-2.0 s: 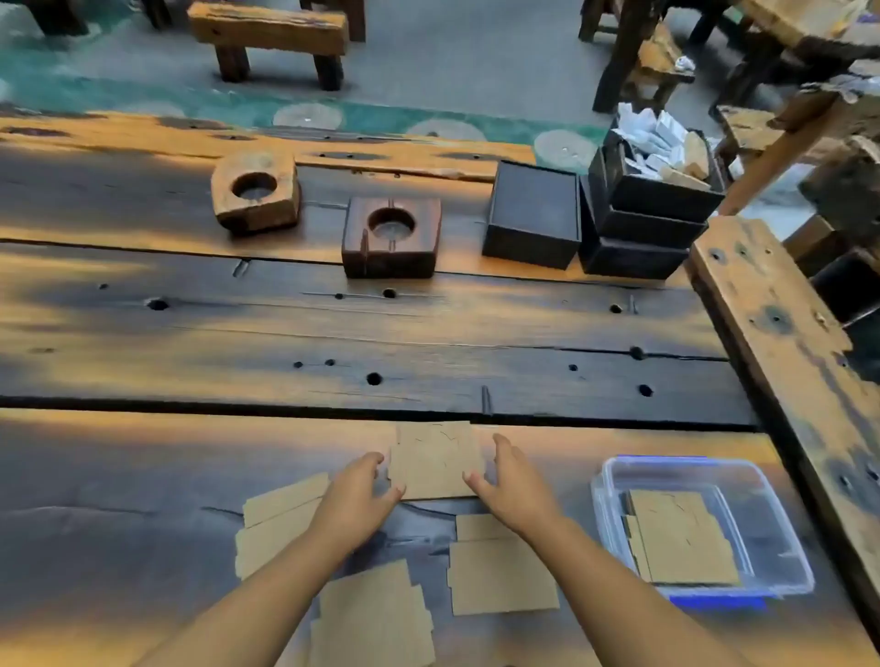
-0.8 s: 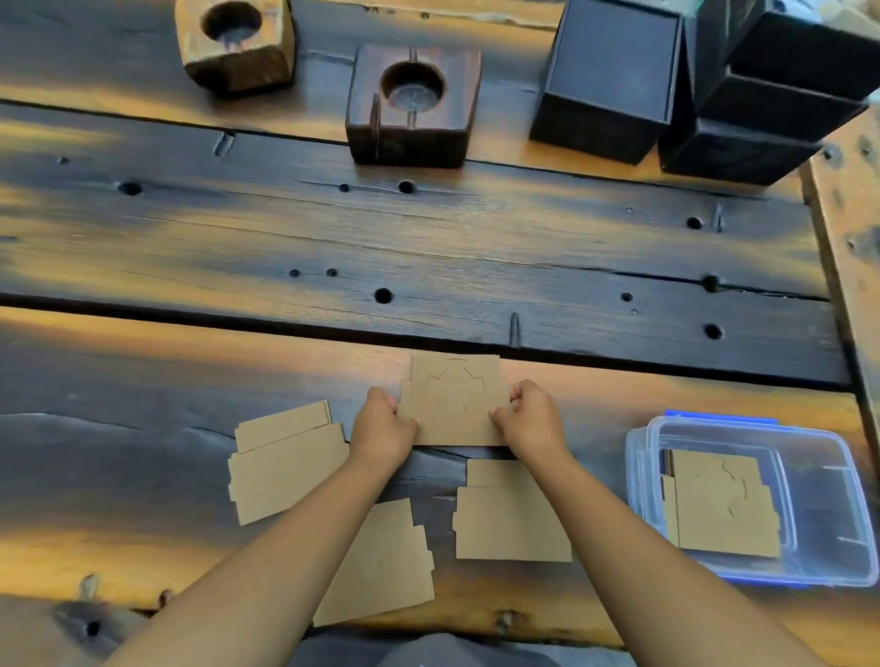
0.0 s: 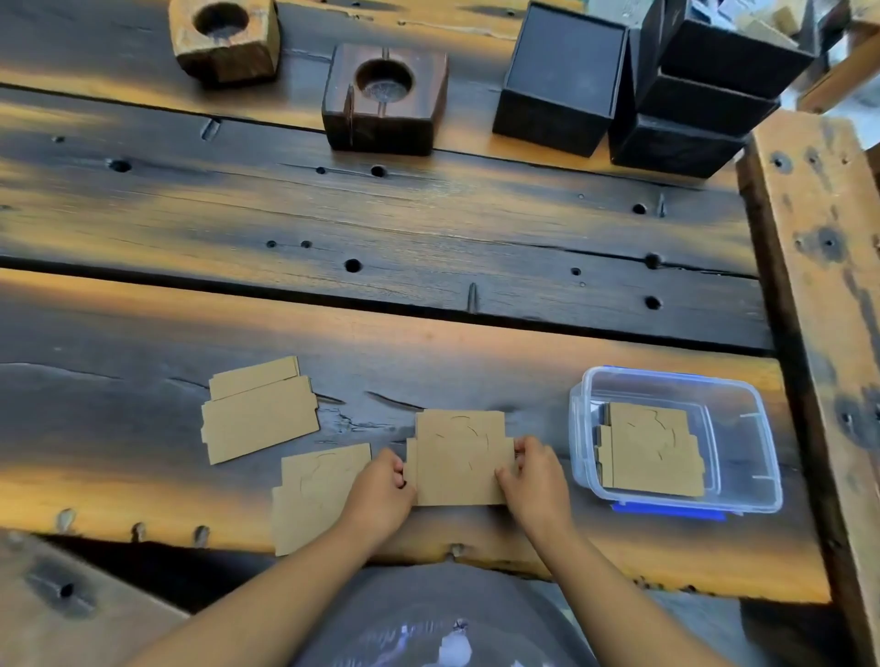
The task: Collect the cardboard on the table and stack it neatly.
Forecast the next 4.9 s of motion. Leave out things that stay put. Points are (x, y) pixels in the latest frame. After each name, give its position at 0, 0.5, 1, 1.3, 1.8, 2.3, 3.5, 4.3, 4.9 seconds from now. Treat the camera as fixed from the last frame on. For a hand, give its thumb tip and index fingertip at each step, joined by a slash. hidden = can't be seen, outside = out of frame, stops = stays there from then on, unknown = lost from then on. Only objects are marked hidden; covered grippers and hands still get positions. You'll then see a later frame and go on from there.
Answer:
brown cardboard sheet with curved cuts: (461, 458) (460, 458) (463, 456) (466, 459) (389, 477) (324, 498) (325, 499) (257, 421) (253, 409)
left hand: (404, 486)/(405, 478) (405, 485)/(405, 474) (421, 476)/(423, 456) (420, 472)/(417, 459) (338, 502)/(333, 491) (271, 505)/(264, 505) (278, 522)/(269, 517) (215, 449)/(205, 444) (216, 434)/(200, 429)
right hand: (506, 468)/(510, 456) (506, 469)/(514, 453) (505, 470)/(511, 459) (509, 465)/(515, 460) (439, 475)/(443, 471) (379, 496)/(382, 494) (370, 492)/(382, 490) (299, 414)/(314, 408) (296, 402)/(305, 393)

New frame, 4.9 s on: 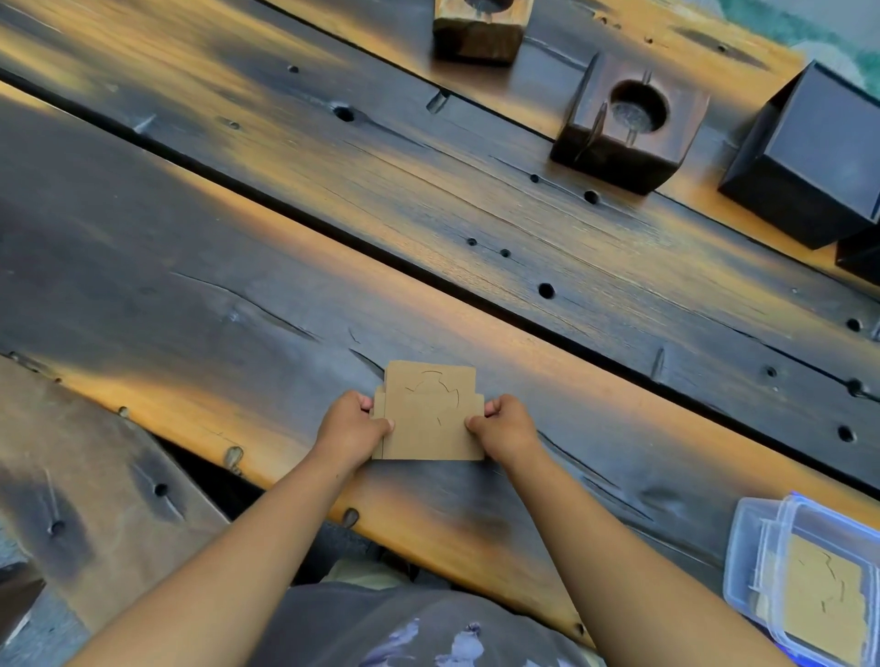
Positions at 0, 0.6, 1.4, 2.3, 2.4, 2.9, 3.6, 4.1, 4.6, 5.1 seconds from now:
brown cardboard sheet with curved cuts: (429, 411) (429, 411) (438, 438) (725, 649) outside outside outside (876, 619) (860, 618) outside
left hand: (391, 425)/(381, 416) (391, 421)/(378, 413) (397, 447)/(398, 438) (659, 614)/(634, 577) (709, 654)/(679, 612) outside/(810, 660) (848, 596)/(865, 594) (816, 602)/(801, 585) (811, 607)/(794, 592) (862, 609)/(837, 571)
right hand: (469, 418)/(486, 414) (468, 418)/(483, 414) (482, 451)/(484, 447) outside outside outside outside outside (877, 638)/(866, 619) outside

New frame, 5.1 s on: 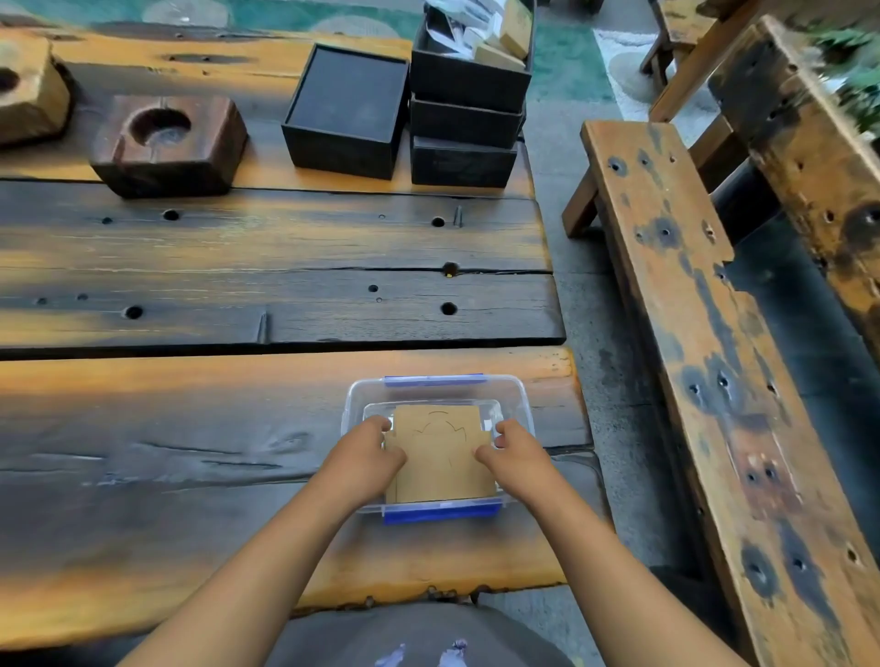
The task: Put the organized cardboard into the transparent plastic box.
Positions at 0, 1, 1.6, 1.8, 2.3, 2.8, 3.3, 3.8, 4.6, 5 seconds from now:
left hand: (397, 445)/(394, 424) (513, 645)/(521, 621) outside outside outside unknown
right hand: (478, 444)/(489, 431) outside outside outside outside unknown

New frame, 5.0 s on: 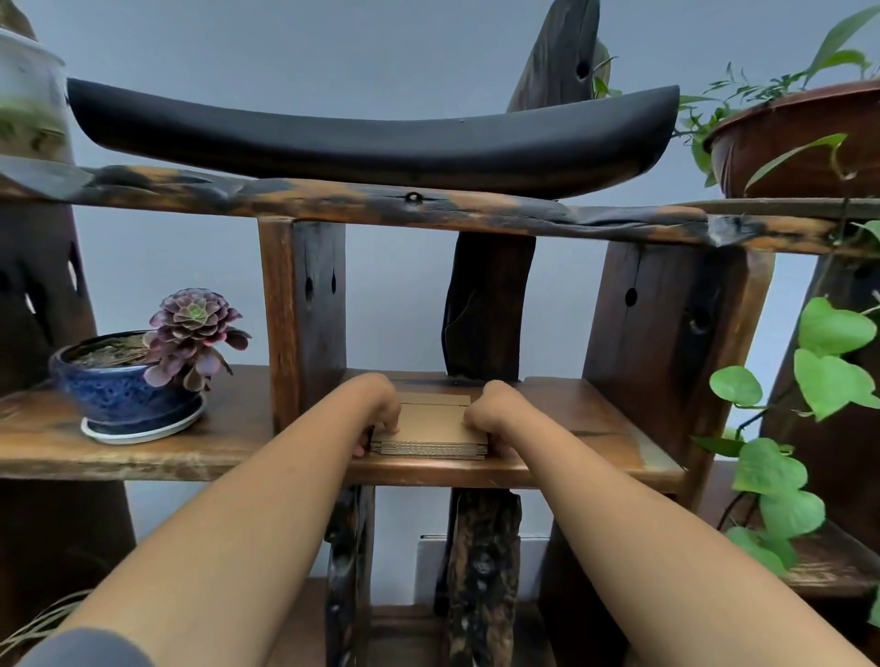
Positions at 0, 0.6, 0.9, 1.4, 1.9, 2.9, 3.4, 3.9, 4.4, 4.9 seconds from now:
thick stack of brown cardboard: (430, 426) (436, 427) (438, 433) (481, 495) outside hidden hidden hidden hidden hidden
left hand: (392, 430)/(365, 429) (397, 434)/(374, 433) (398, 446)/(380, 440) (434, 517)/(428, 506) outside unknown
right hand: (469, 417)/(476, 415) (470, 430)/(479, 420) (474, 436)/(487, 421) (530, 513)/(527, 501) outside unknown

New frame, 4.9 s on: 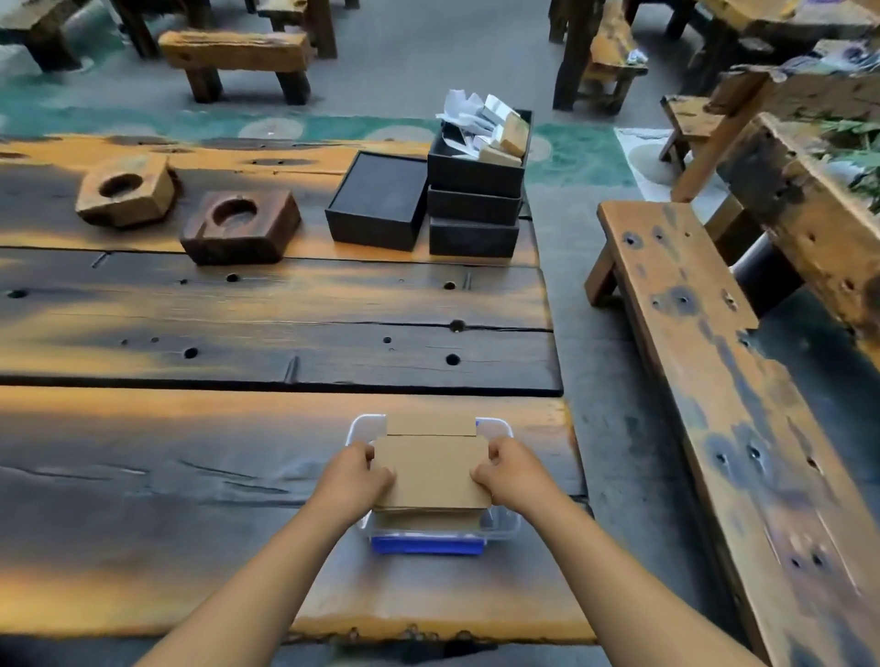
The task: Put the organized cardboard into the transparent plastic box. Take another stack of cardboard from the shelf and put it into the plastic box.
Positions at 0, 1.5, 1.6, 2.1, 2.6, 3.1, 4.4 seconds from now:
thick stack of brown cardboard: (430, 465) (428, 486) (428, 485) (429, 485) (431, 488) (429, 490) (429, 500)
left hand: (388, 467)/(386, 463) (388, 484)/(381, 480) (397, 477)/(390, 473) (418, 475)/(395, 473) (419, 488)/(406, 480) (416, 489)/(402, 478) (406, 507)/(397, 491)
right hand: (476, 469)/(486, 469) (465, 484)/(477, 479) (459, 478)/(471, 467) (439, 472)/(457, 470) (436, 473)/(452, 472) (433, 475)/(446, 471) (443, 487)/(454, 483)

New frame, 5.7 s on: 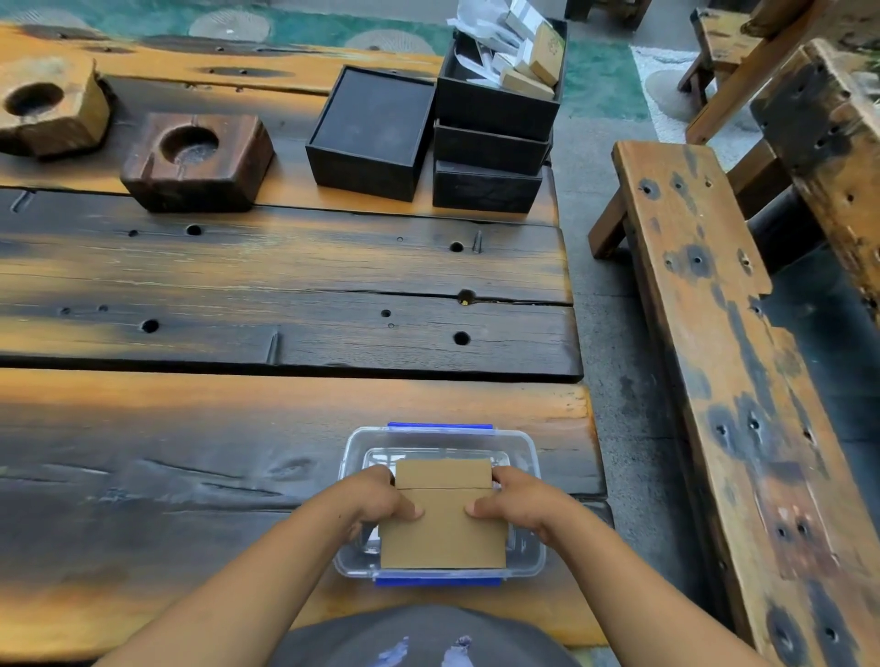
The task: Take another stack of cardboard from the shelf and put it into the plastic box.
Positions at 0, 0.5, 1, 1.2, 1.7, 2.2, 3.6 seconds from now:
thick stack of brown cardboard: (443, 516) (443, 517) (442, 523) (444, 525) (442, 481) (440, 476) (442, 489)
transparent plastic box with blue clips: (440, 503) (440, 505) (441, 512) (441, 513) (438, 470) (440, 469) (438, 476)
left hand: (420, 509)/(408, 495) (437, 524)/(406, 497) (430, 524)/(412, 504) (428, 541)/(407, 510) (431, 492)/(403, 450) (425, 486)/(412, 457) (419, 479)/(412, 469)
right hand: (464, 511)/(472, 493) (451, 510)/(471, 494) (453, 516)/(464, 498) (454, 518)/(465, 499) (450, 477)/(466, 451) (456, 466)/(475, 451) (466, 478)/(479, 476)

